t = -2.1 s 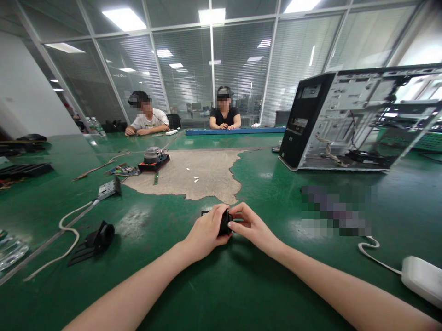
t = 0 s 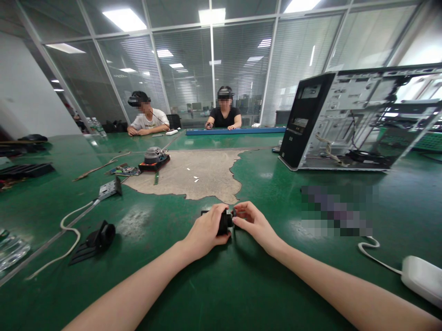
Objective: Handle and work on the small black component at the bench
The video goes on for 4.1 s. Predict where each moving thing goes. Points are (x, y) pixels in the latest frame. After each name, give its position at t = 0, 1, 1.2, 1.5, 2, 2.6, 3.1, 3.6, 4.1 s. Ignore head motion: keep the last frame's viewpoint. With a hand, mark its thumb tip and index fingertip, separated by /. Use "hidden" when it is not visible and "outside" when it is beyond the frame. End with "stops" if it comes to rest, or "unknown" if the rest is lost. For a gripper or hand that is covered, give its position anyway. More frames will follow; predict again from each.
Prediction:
right hand: (233, 219)/(235, 211) (229, 221)/(230, 218) (230, 226)/(231, 217) (231, 222)/(231, 217) (231, 223)/(232, 217) (230, 225)/(230, 216) (231, 225)/(232, 217) (231, 230)/(231, 216) (230, 231)/(230, 215)

